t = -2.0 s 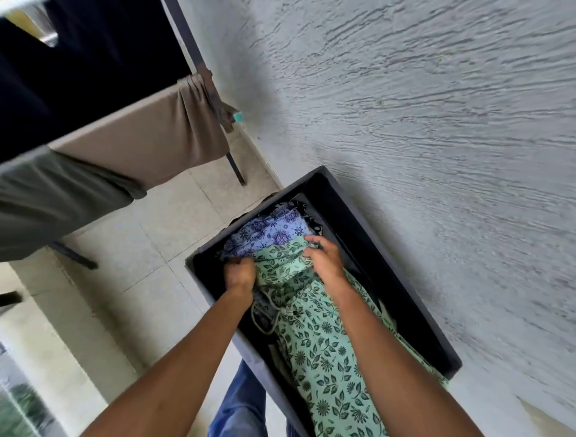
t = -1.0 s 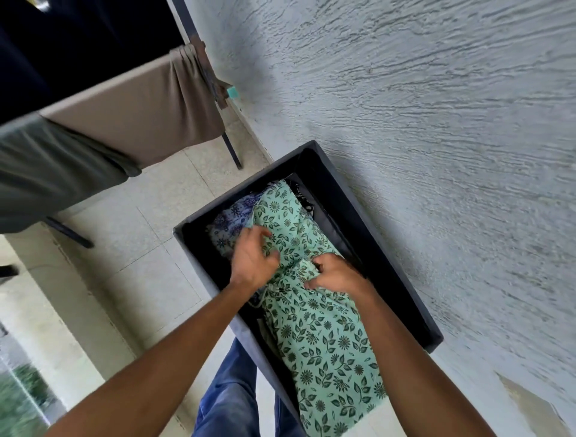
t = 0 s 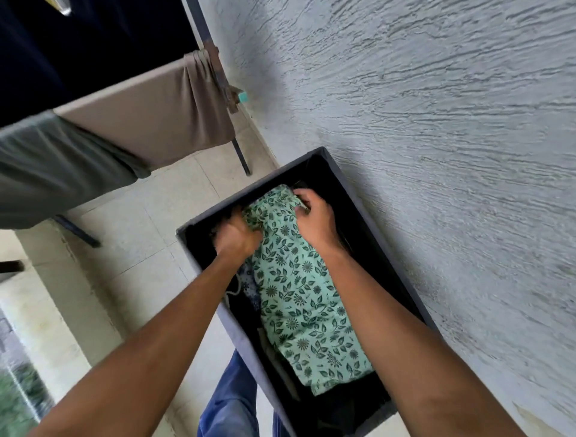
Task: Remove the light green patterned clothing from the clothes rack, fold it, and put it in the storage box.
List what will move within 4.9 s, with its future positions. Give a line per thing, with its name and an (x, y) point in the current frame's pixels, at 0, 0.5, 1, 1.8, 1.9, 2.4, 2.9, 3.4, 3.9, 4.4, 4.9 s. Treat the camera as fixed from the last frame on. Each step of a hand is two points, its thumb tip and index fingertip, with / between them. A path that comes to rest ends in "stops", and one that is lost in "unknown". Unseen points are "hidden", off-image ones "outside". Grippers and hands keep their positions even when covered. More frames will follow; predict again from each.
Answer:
light green floral-patterned garment: (300, 293) (305, 283) (314, 293) (323, 314) (323, 313) (299, 273) (281, 240) (290, 236) (295, 240) (284, 260) (281, 223)
left hand: (261, 231)/(239, 207) (319, 354)/(272, 330) (323, 363)/(310, 355) outside/(338, 399) outside/(336, 401) (245, 286)/(242, 288) (247, 226)/(214, 230) (269, 252)/(255, 199) (282, 253)/(266, 200) (274, 269)/(250, 204) (270, 277)/(257, 235)
right hand: (298, 209)/(296, 191) (369, 327)/(380, 291) (383, 321)/(377, 315) (423, 388)/(399, 367) (413, 375)/(398, 365) (338, 236)/(337, 234) (299, 188)/(311, 171) (308, 262)/(339, 262) (314, 268)/(348, 260) (270, 231)/(267, 190) (280, 275)/(274, 240)

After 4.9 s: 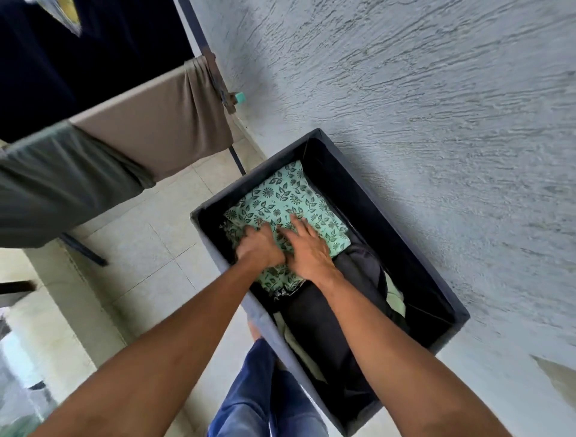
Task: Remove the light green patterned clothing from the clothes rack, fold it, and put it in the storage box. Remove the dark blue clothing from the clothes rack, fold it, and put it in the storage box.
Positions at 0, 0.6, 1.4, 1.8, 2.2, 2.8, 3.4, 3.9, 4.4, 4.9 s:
dark blue sweatpants: (95, 56) (95, 56) (92, 106) (66, 102) (41, 119) outside outside outside (64, 265) (102, 388)
left hand: (282, 259)/(265, 222) outside outside outside outside outside outside unknown
right hand: (291, 258)/(282, 224) outside outside/(23, 20) outside outside outside outside unknown

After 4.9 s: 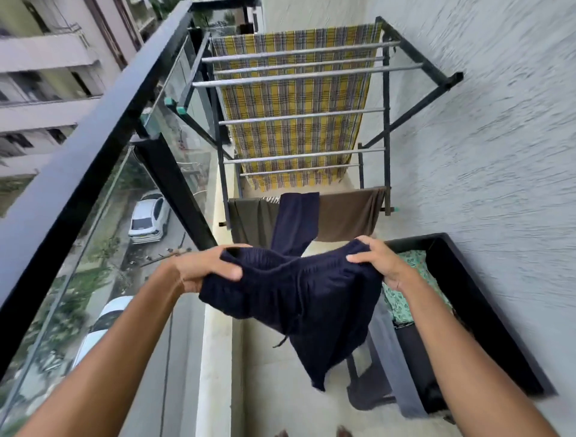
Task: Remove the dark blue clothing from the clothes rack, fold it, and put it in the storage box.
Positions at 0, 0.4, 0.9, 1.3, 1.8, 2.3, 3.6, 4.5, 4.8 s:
dark blue sweatpants: (306, 293) (291, 307) (293, 350) (285, 327) (282, 260) (279, 268) (301, 278) (298, 253) (298, 253)
left hand: (249, 283)/(266, 265) (246, 333)/(262, 324) (258, 369)/(273, 358) (226, 293)/(228, 296) (248, 223)/(255, 228) (274, 215)/(279, 226) (281, 246)/(285, 231) (251, 217)/(263, 200) (256, 214)/(265, 201)
right hand: (347, 262)/(348, 251) (348, 272)/(345, 249) (337, 318)/(331, 312) (345, 288)/(345, 282) (315, 216)/(321, 218) (280, 218)/(281, 204) (326, 239)/(317, 214) (318, 210)/(316, 184) (321, 197)/(319, 180)

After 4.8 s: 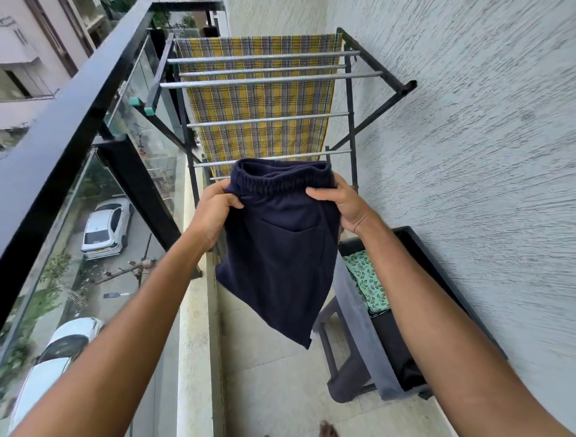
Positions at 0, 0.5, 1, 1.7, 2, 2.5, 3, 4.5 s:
dark blue sweatpants: (281, 248) (291, 241) (308, 222) (301, 217) (307, 219) (323, 240) (269, 323) (292, 322)
left hand: (238, 212)/(247, 199) (255, 253)/(228, 238) (266, 256)/(265, 251) (243, 265)/(239, 244) (287, 239)/(281, 221) (281, 246)/(293, 244) (253, 275)/(257, 278) (258, 274)/(256, 275)
right hand: (301, 192)/(298, 177) (310, 171)/(303, 159) (345, 139)/(330, 136) (331, 141)/(321, 135) (327, 141)/(313, 136) (367, 129)/(350, 139) (306, 268)/(303, 270) (332, 280)/(344, 285)

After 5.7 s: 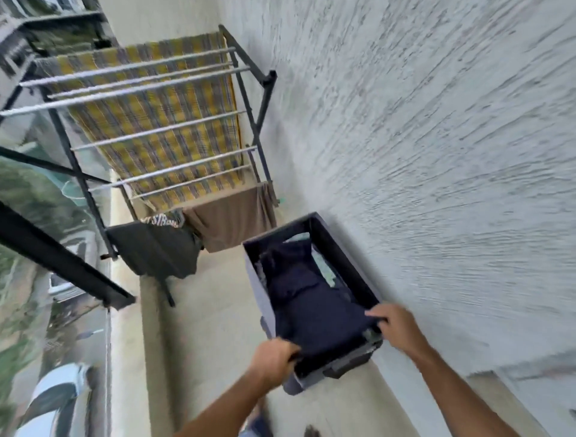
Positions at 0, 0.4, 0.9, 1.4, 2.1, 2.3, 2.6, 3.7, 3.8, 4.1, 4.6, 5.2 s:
dark blue sweatpants: (315, 306) (322, 315) (307, 313) (293, 287) (304, 296) (302, 294) (303, 280) (303, 284) (305, 285) (305, 283) (306, 279) (295, 255)
left hand: (298, 356)/(297, 354) (333, 356)/(315, 370) (286, 268)/(272, 280) (261, 250)/(265, 250) (285, 273)/(269, 261) (291, 275)/(279, 251) (285, 280)/(290, 274) (294, 320)/(294, 299) (287, 324)/(291, 301) (319, 339)/(318, 316) (311, 337)/(319, 323) (284, 277)/(293, 267)
right hand: (388, 325)/(369, 315) (399, 349)/(389, 348) (305, 277)/(311, 278) (295, 246)/(296, 238) (300, 278)/(303, 263) (303, 278)/(303, 269) (303, 266)/(298, 257) (344, 319)/(352, 304) (349, 330)/(355, 311) (351, 328)/(362, 332) (347, 303)/(351, 295) (331, 269)/(333, 266)

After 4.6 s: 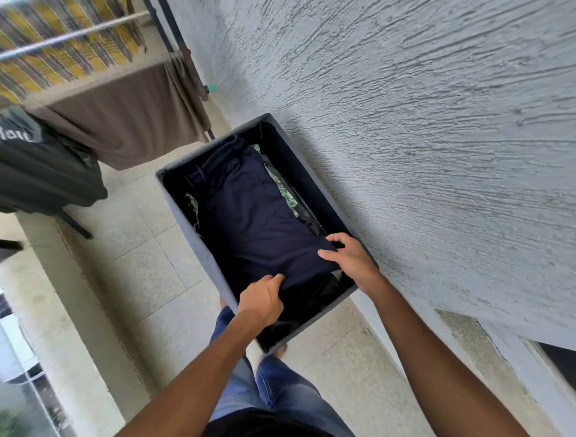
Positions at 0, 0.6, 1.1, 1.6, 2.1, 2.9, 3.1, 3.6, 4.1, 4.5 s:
dark blue sweatpants: (261, 225) (242, 193) (236, 179) (236, 181) (237, 186) (245, 191) (247, 182) (234, 196) (241, 180) (240, 184)
left hand: (274, 298)/(282, 275) (229, 226)/(240, 209) (203, 183)/(207, 163) (220, 187)/(202, 170) (245, 238)/(232, 191) (241, 240)/(241, 197) (241, 204)/(221, 175) (240, 214)/(215, 163) (239, 223)/(220, 180) (227, 205)/(222, 197)
right hand: (319, 254)/(322, 242) (296, 209)/(298, 204) (239, 136)/(241, 138) (237, 137)/(251, 134) (264, 212)/(287, 218) (269, 209)/(286, 215) (273, 199)/(289, 186) (234, 187)/(236, 154) (249, 219)/(256, 195) (242, 215)/(248, 207)

